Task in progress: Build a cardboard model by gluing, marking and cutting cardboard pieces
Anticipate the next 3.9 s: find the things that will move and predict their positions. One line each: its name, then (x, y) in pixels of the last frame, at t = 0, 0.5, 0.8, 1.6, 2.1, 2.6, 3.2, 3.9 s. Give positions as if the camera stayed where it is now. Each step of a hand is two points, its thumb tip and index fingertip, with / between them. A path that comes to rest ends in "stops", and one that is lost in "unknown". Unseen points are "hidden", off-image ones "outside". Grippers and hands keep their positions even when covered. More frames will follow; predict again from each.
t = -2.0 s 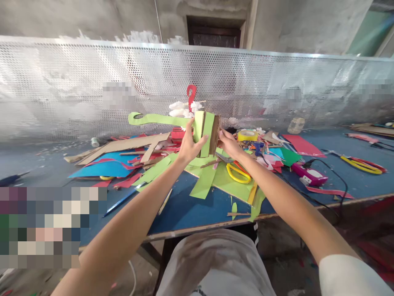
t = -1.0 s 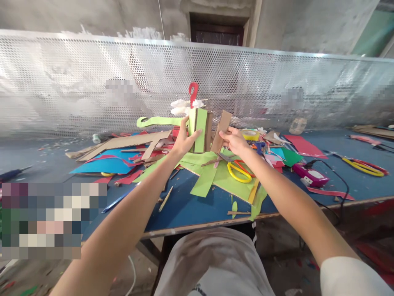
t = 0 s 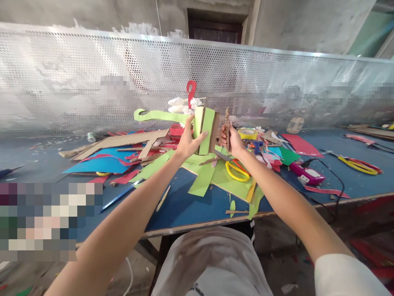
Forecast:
small rectangular cardboard strip: (228, 129) (221, 131) (221, 130) (215, 130) (214, 130) (215, 130) stops
right hand: (227, 115)/(224, 131) (219, 122)/(220, 129) (217, 128)/(224, 128) (214, 130)/(218, 129) stops

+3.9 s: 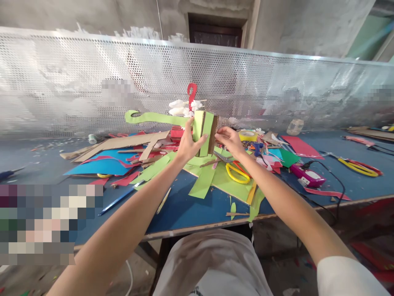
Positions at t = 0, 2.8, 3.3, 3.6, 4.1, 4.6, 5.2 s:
green cardboard model with hook: (205, 133) (190, 150) stops
small rectangular cardboard strip: (214, 135) (207, 153) (208, 152) (208, 154) (219, 131) (230, 123) (228, 125)
large notched cardboard sheet: (124, 143) hidden (101, 125) (109, 115) (160, 61) (204, 79) (210, 81)
right hand: (214, 135)/(218, 134) (204, 154)/(203, 148) (204, 153)/(204, 148) (202, 155)/(203, 149) (217, 128)/(222, 131) (228, 121)/(234, 124) (225, 123)/(227, 126)

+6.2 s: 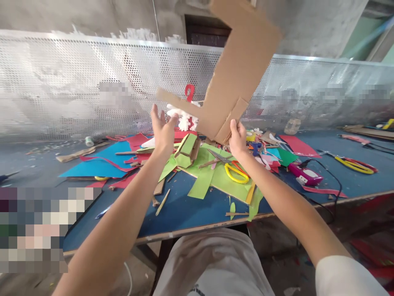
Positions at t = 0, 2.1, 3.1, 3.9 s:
small rectangular cardboard strip: (231, 121) (221, 129) (210, 126) (199, 132)
large notched cardboard sheet: (237, 70) (246, 98) (237, 96) (228, 107)
left hand: (178, 114)/(157, 98) (214, 132)/(208, 137) (205, 128)/(204, 129) (202, 128)/(201, 127)
right hand: (234, 117)/(229, 123) (226, 123)/(225, 126) (223, 119)/(229, 128) (211, 126)/(214, 134)

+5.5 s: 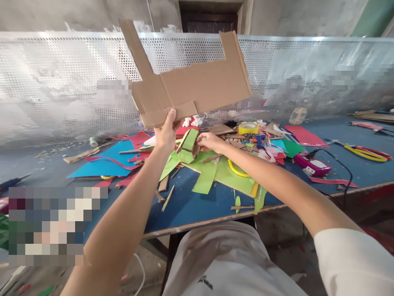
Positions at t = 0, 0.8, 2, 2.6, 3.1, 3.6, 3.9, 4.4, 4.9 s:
green cardboard model with hook: (188, 145) (180, 148) (166, 148) stops
small rectangular cardboard strip: (169, 114) (176, 117) (180, 122) (177, 122) (187, 126) (191, 128) (189, 127) (200, 127) (211, 122)
large notched cardboard sheet: (194, 89) (202, 92) (201, 103) (194, 104) (208, 109) (216, 110) (214, 106) (233, 100) (242, 95)
pink pen: (217, 160) (217, 160) (217, 160) (217, 160) (217, 160) (211, 149) (223, 138) (227, 144) (235, 141)
green paper strip: (206, 177) (206, 177) (206, 177) (206, 177) (206, 177) (187, 182) stops
left hand: (174, 108)/(170, 109) (180, 110)/(178, 113) (184, 116)/(180, 120) (181, 115)/(177, 118) (192, 121)/(187, 122) (197, 124)/(193, 125) (195, 122)/(191, 122) (205, 123)/(202, 121) (202, 122)/(200, 123)
right hand: (196, 146)/(198, 141) (179, 147)/(186, 140) (217, 139)/(218, 141) (229, 141)/(227, 139) (212, 158)/(209, 162) (204, 152)/(203, 155) (216, 128)/(216, 132) (214, 119)/(225, 134) (224, 113)/(239, 129)

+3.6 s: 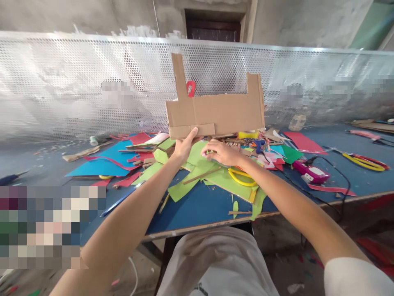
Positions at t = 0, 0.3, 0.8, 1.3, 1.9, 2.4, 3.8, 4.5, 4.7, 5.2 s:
small rectangular cardboard strip: (192, 131) (190, 129) (201, 130) (211, 126) (214, 129) (213, 131) (209, 131) (222, 126) stops
large notched cardboard sheet: (217, 114) (215, 110) (234, 105) (243, 100) (249, 97) (241, 100) (232, 107) (254, 101) stops
pink pen: (211, 153) (223, 142) (227, 148) (234, 145) (238, 145) (239, 144) (244, 143) (238, 146) stops
left hand: (198, 127)/(194, 128) (196, 125)/(191, 125) (206, 126)/(202, 124) (202, 125)/(201, 127) (208, 129)/(202, 131) (210, 132)/(209, 133) (207, 131)/(204, 133) (214, 134)/(203, 125) (214, 139)/(203, 126) (211, 139)/(203, 125)
right hand: (203, 155)/(203, 158) (216, 132)/(217, 136) (215, 123)/(225, 137) (224, 117)/(239, 134) (226, 122)/(243, 134) (224, 123)/(240, 134) (228, 124)/(227, 138) (227, 117)/(235, 130) (230, 115)/(237, 128) (227, 117)/(235, 128)

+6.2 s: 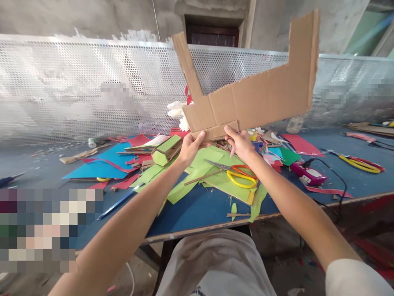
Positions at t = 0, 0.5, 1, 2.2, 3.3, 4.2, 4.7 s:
small rectangular cardboard strip: (215, 132) (214, 133) (213, 134) (205, 139) (208, 144) (212, 142) (213, 141)
large notched cardboard sheet: (249, 99) (243, 103) (238, 106) (234, 115) (240, 121) (237, 122) (236, 121)
pink pen: (233, 149) (232, 149) (233, 151) (219, 138) (210, 125) (205, 135) (204, 136)
left hand: (207, 131)/(205, 134) (207, 133)/(206, 135) (209, 136)/(209, 135) (205, 139)/(207, 136) (212, 141)/(211, 140) (212, 142)/(213, 143) (212, 143)/(211, 145)
right hand: (221, 125)/(229, 136) (222, 127)/(227, 138) (219, 127)/(224, 137) (205, 118)/(205, 118) (204, 120)/(208, 117) (197, 137)/(200, 139) (194, 138)/(198, 139)

